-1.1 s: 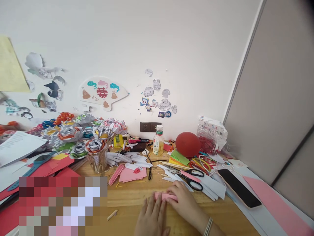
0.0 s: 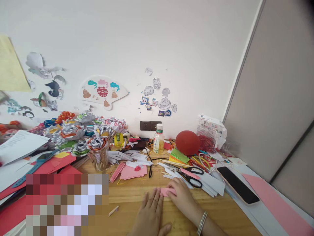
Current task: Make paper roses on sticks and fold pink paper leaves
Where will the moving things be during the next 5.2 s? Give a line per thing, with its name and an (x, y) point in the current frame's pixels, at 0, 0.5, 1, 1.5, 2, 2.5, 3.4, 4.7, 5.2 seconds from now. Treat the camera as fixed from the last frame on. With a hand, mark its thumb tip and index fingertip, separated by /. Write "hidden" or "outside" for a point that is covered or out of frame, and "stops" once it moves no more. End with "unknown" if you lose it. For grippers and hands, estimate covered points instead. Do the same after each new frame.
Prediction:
small folded pink paper leaf: (165, 192) (165, 192) (167, 192) (166, 193) (166, 193) (165, 193) (166, 193) (159, 194) (160, 198)
left hand: (170, 227)/(165, 196) (170, 227)/(165, 195) (173, 225)/(165, 196) (172, 227)/(165, 196) (169, 226)/(165, 196) (170, 225)/(164, 196) (174, 224)/(166, 195) (151, 195)/(158, 191) (158, 197)/(157, 200)
right hand: (172, 190)/(167, 191) (171, 190)/(168, 191) (175, 193)/(174, 187) (176, 194)/(176, 192) (175, 196)/(173, 193) (174, 194)/(172, 192) (174, 196)/(173, 191) (164, 202)/(159, 202) (168, 195)/(162, 196)

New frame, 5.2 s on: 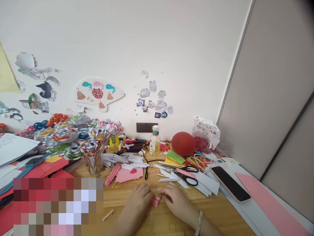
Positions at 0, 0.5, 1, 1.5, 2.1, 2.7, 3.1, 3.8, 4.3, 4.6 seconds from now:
left hand: (154, 199)/(153, 202) (157, 203)/(157, 210) (154, 207)/(153, 218) (154, 215)/(154, 220) (151, 209)/(149, 212) (154, 205)/(152, 209) (153, 205)/(150, 207) (153, 207)/(150, 207) (152, 207)/(149, 206) (145, 192)/(148, 184)
right hand: (164, 196)/(158, 198) (163, 201)/(158, 207) (163, 207)/(160, 211) (158, 214)/(158, 212) (155, 210)/(157, 209) (154, 211)/(157, 208) (153, 211)/(157, 207) (162, 217)/(156, 216) (161, 224)/(156, 224) (161, 219)/(159, 222)

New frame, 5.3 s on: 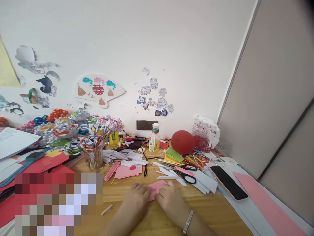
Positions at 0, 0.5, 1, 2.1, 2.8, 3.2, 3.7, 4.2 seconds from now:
left hand: (144, 196)/(148, 200) (146, 194)/(151, 199) (151, 198)/(152, 203) (153, 196)/(149, 199) (155, 195)/(149, 197) (153, 195)/(149, 197) (153, 196)/(149, 199) (145, 186)/(146, 180)
right hand: (155, 196)/(159, 201) (159, 197)/(155, 194) (159, 196)/(159, 197) (157, 196)/(160, 196) (157, 192)/(159, 194) (156, 207)/(156, 208) (163, 196)/(161, 197) (158, 208)/(155, 210)

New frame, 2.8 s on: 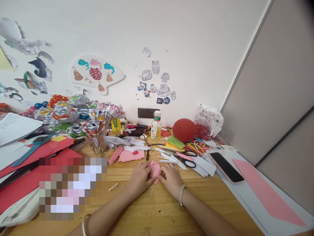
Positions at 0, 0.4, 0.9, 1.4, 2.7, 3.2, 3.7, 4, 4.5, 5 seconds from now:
left hand: (156, 176)/(151, 178) (155, 177)/(151, 178) (154, 177)/(151, 179) (147, 169)/(148, 164) (148, 177)/(147, 180) (146, 176)/(146, 180) (145, 174)/(146, 177) (147, 175)/(153, 171) (143, 183)/(149, 177) (142, 187)/(148, 179)
right hand: (158, 174)/(160, 175) (158, 186)/(157, 187) (163, 177)/(162, 178) (159, 187)/(156, 189) (162, 175)/(163, 175) (161, 176)/(161, 177) (161, 172)/(162, 176) stops

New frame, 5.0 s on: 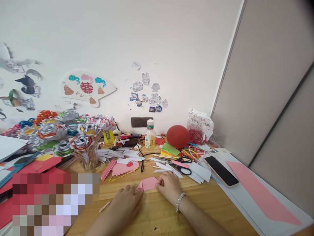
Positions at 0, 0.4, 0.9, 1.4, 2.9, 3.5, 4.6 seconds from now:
small folded pink paper leaf: (148, 184) (148, 184) (149, 184) (144, 188) (150, 184) stops
left hand: (137, 203)/(144, 192) (135, 204)/(141, 195) (137, 200)/(140, 196) (140, 193)/(139, 192) (143, 185)/(141, 189) (142, 182)/(143, 184) (140, 187)/(140, 194)
right hand: (157, 184)/(159, 186) (158, 183)/(159, 185) (161, 181)/(159, 180) (151, 209)/(144, 207) (158, 185)/(158, 186) (158, 182)/(159, 186) (160, 181)/(158, 179)

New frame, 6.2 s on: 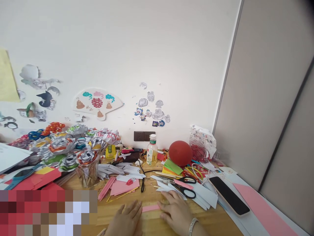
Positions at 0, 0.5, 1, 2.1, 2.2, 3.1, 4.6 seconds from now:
left hand: (137, 235)/(146, 210) (138, 210)/(143, 210) (140, 211)/(142, 214) (144, 210)/(143, 218) (145, 209)/(143, 217) (142, 207)/(143, 211) (138, 204)/(141, 212)
right hand: (160, 216)/(156, 205) (159, 212)/(157, 210) (158, 211)/(157, 211) (160, 203)/(160, 208) stops

